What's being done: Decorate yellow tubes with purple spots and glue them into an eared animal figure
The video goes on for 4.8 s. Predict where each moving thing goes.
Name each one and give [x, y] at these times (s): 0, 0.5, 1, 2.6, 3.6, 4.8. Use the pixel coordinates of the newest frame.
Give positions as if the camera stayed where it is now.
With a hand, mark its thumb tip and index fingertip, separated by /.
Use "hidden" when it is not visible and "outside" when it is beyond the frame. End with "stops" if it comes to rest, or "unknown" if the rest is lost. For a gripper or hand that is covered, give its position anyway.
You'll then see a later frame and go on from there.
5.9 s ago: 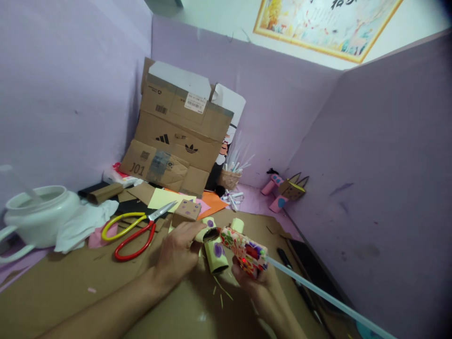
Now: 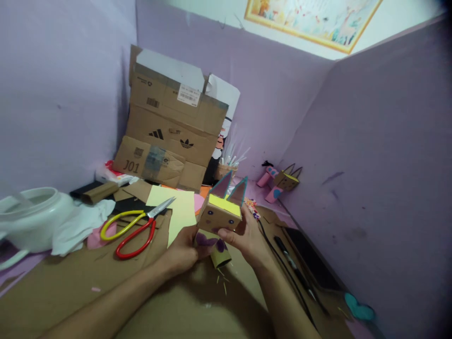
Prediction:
cardboard animal head with ears: [220, 217] [210, 231] [208, 225] [196, 208] [219, 208] [235, 204]
yellow tube with purple heart: [206, 241] [201, 243] [196, 246] [211, 239] [224, 247] [228, 235]
left hand: [219, 251]/[218, 243] [205, 258]/[214, 244] [180, 246]/[194, 227] [197, 216]/[198, 203] [203, 234]/[208, 201] [248, 216]/[240, 195]
right hand: [218, 231]/[224, 204] [206, 246]/[213, 211] [205, 238]/[212, 213] [200, 255]/[196, 239] [214, 264]/[211, 246] [216, 246]/[215, 238]

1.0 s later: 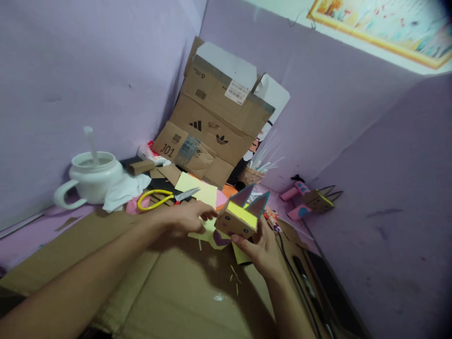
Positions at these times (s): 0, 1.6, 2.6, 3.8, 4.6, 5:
cardboard animal head with ears: [237, 222] [232, 203] [256, 210] [272, 209] [271, 210] [288, 209]
yellow tube with purple heart: [222, 238] [242, 237] [255, 249] [257, 238] [256, 238] [268, 235]
left hand: [206, 233]/[221, 220] [234, 211]/[231, 198] [243, 230]/[242, 199] [293, 226]/[279, 202] [287, 228]/[279, 205] [301, 234]/[285, 199]
right hand: [232, 233]/[241, 212] [232, 249]/[225, 232] [246, 262]/[242, 243] [244, 245]/[242, 237] [242, 242]/[244, 237] [253, 241]/[251, 237]

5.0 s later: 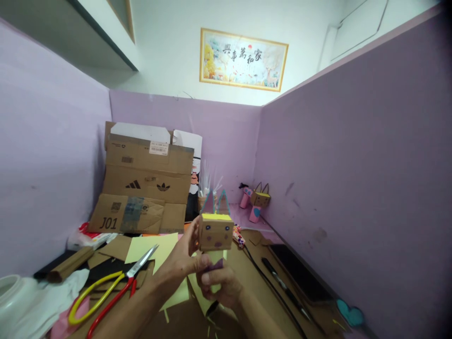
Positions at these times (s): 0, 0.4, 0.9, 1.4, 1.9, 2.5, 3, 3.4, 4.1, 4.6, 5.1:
cardboard animal head with ears: [215, 233] [210, 230] [208, 232] [226, 241] [220, 248] stops
yellow tube with purple heart: [214, 265] [208, 262] [203, 266] [210, 270] [202, 276] [201, 278] [200, 281] stops
left hand: [213, 256]/[212, 225] [217, 271]/[212, 264] [213, 264]/[209, 261] [221, 278]/[216, 266] [194, 248]/[208, 275] [194, 250]/[206, 278] [193, 252]/[207, 280] [193, 253]/[207, 281] stops
right hand: [201, 280]/[201, 276] [196, 293]/[197, 278] [235, 236]/[228, 221] [229, 234]/[228, 226] [221, 242]/[222, 232] [220, 243]/[221, 230] [219, 245]/[222, 231] [219, 246]/[222, 230] [218, 244]/[220, 227] [218, 245]/[221, 224] [218, 245]/[218, 229]

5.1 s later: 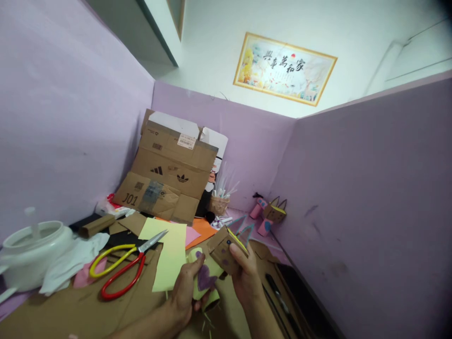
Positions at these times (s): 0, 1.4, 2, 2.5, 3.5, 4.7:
cardboard animal head with ears: [228, 250] [229, 254] [230, 257] [234, 253] [223, 257] [210, 260]
yellow tube with purple heart: [206, 276] [209, 281] [210, 282] [215, 276] hidden [202, 284]
left hand: [207, 248]/[213, 278] [206, 254]/[214, 283] [206, 257]/[216, 284] [224, 292]/[215, 258] unknown
right hand: [231, 245]/[232, 231] [236, 246]/[230, 240] [236, 248]/[232, 242] [241, 241]/[238, 238] [223, 252]/[231, 240] [200, 264]/[214, 241]

